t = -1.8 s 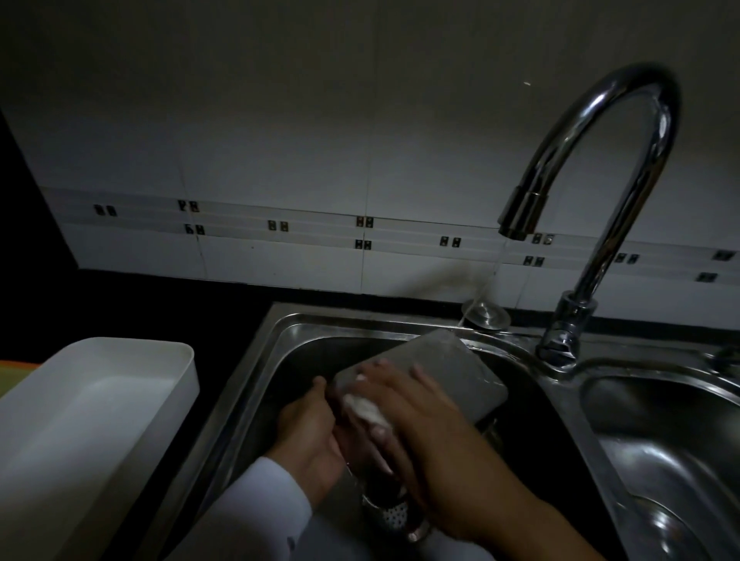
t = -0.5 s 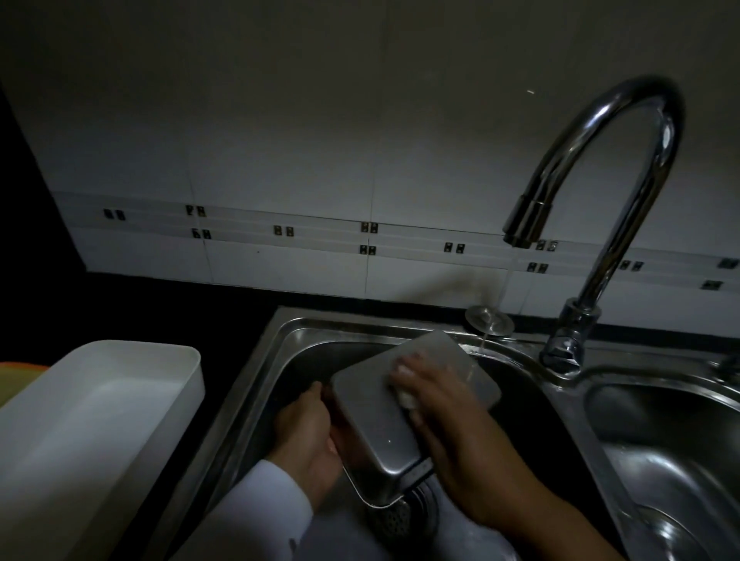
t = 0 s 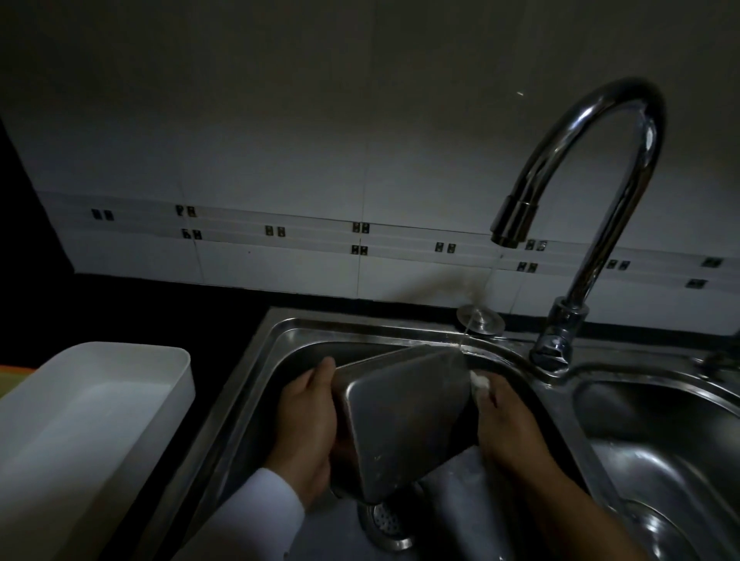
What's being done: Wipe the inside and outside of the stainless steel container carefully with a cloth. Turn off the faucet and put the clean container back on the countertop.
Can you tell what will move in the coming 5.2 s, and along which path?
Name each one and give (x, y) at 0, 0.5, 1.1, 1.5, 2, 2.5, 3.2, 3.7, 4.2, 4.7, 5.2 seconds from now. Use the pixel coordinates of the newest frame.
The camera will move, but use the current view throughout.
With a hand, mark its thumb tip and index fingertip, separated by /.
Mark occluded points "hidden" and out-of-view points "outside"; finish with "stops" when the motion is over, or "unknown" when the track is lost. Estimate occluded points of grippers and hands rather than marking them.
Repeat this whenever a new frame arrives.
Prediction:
stainless steel container: (401, 419) (418, 423) (431, 437) (424, 435) (434, 449) (423, 409) (423, 439) (411, 417) (422, 442) (422, 440) (415, 421)
white cloth: (479, 385) (460, 384) (434, 382) (415, 381) (440, 387) (385, 437) (416, 388) (532, 388) (545, 379) (537, 379) (539, 404)
left hand: (331, 356)/(354, 372) (459, 473)/(426, 483) (379, 389)/(386, 405) (392, 375)/(367, 344) (401, 394)/(396, 351) (383, 371)/(363, 324) (387, 385)/(375, 333) (368, 376)/(356, 336) (380, 390)/(380, 359) (384, 384)/(384, 354) (367, 380)/(366, 345)
right hand: (478, 381)/(464, 376) (444, 376)/(421, 412) (462, 379)/(436, 410) (410, 410)/(406, 357) (443, 415)/(436, 384) (370, 458)/(378, 410) (415, 415)/(407, 376) (550, 369)/(531, 377) (568, 362)/(546, 358) (549, 371)/(546, 355) (540, 354)/(522, 357)

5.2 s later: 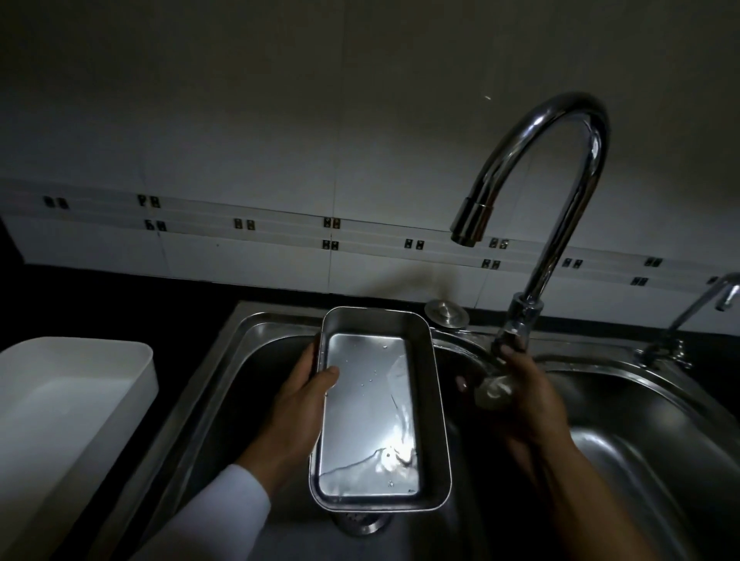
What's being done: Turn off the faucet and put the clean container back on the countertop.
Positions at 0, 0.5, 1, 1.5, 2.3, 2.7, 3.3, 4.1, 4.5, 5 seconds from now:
stainless steel container: (379, 411) (380, 411) (370, 403) (371, 401) (372, 404) (374, 404) (375, 403) (386, 463) (399, 403) (369, 423)
white cloth: (495, 392) (449, 397) (464, 385) (494, 372) (477, 376) (510, 437) (523, 423) stops
left hand: (334, 372)/(334, 339) (334, 374)/(337, 342) (323, 370)/(331, 351) (327, 368)/(331, 344) (326, 370)/(334, 340) (327, 371)/(335, 340) (332, 362)/(336, 337) (347, 402)/(353, 427) (343, 368)/(355, 344) (340, 355)/(320, 325)
right hand: (496, 346)/(481, 349) (434, 407)/(439, 409) (453, 383)/(448, 394) (466, 364)/(478, 373) (497, 351)/(474, 360) (548, 398)/(599, 406) (465, 354)/(469, 377) (436, 409)/(448, 447) (449, 367)/(447, 378) (408, 426)/(399, 410)

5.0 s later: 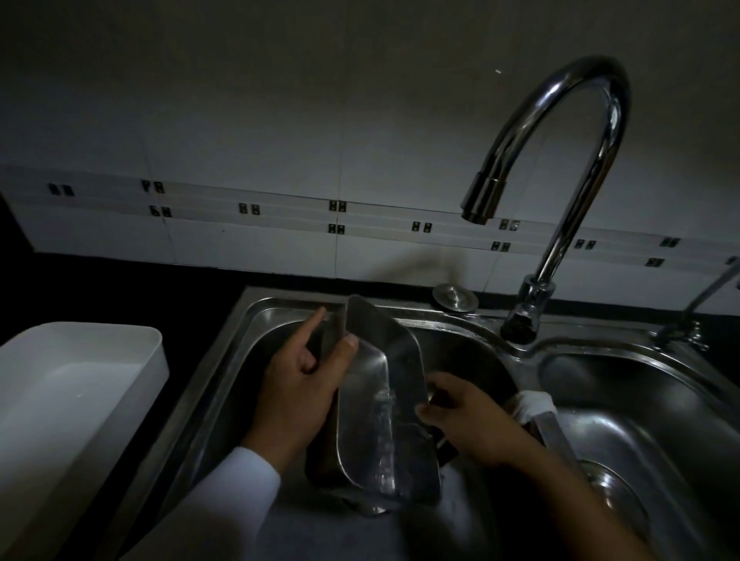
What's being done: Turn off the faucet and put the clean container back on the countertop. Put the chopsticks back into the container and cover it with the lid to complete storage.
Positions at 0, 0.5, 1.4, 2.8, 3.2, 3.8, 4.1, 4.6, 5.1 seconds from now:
stainless steel container: (378, 405) (406, 418) (403, 339) (417, 327) (375, 379) outside outside outside outside
left hand: (349, 337)/(328, 308) (352, 374)/(370, 389) (347, 349)/(340, 295) (329, 352)/(320, 323) (283, 408)/(306, 393) outside outside outside outside
right hand: (417, 408)/(408, 393) (449, 369)/(440, 377) (452, 363)/(439, 324) (459, 371)/(449, 361) (457, 415)/(441, 383) outside (12, 417)/(35, 426) (61, 448)/(70, 442) (41, 457)/(97, 409)

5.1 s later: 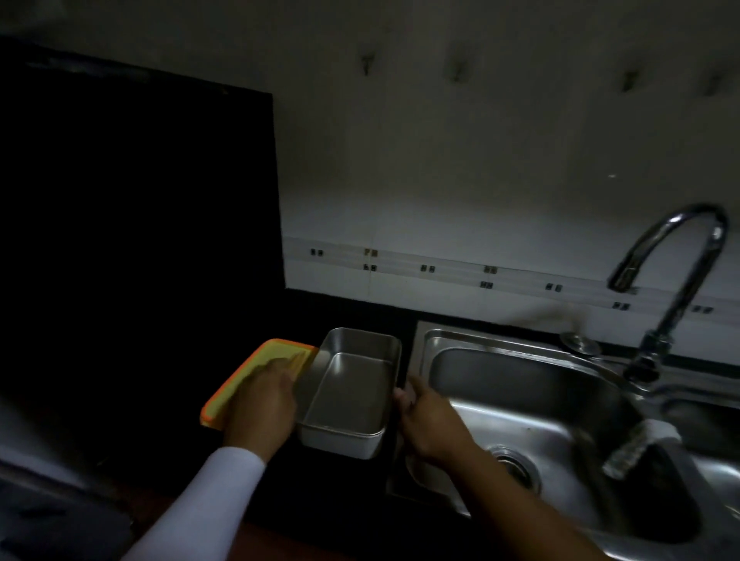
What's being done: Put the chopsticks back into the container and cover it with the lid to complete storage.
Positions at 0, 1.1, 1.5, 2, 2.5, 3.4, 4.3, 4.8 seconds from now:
bunch of yellow chopsticks: (296, 368) (284, 368) (343, 341) (356, 361) (352, 390) hidden hidden hidden
yellow lid with orange trim: (254, 382) (254, 382) (254, 382) (254, 382) (261, 384) (343, 350) (348, 379) (350, 385)
left hand: (286, 379)/(287, 368) (274, 422)/(257, 395) (329, 366)/(320, 360) (342, 405)/(344, 395) (278, 446)/(276, 418) (275, 384)/(278, 378) (319, 397)/(295, 378) (361, 357)/(353, 329)
right hand: (396, 388)/(400, 374) (424, 395)/(409, 399) (367, 382)/(348, 378) (341, 354)/(328, 370) (371, 375)/(359, 388) (379, 375)/(371, 361) (384, 389)/(396, 374) (360, 366)/(384, 342)

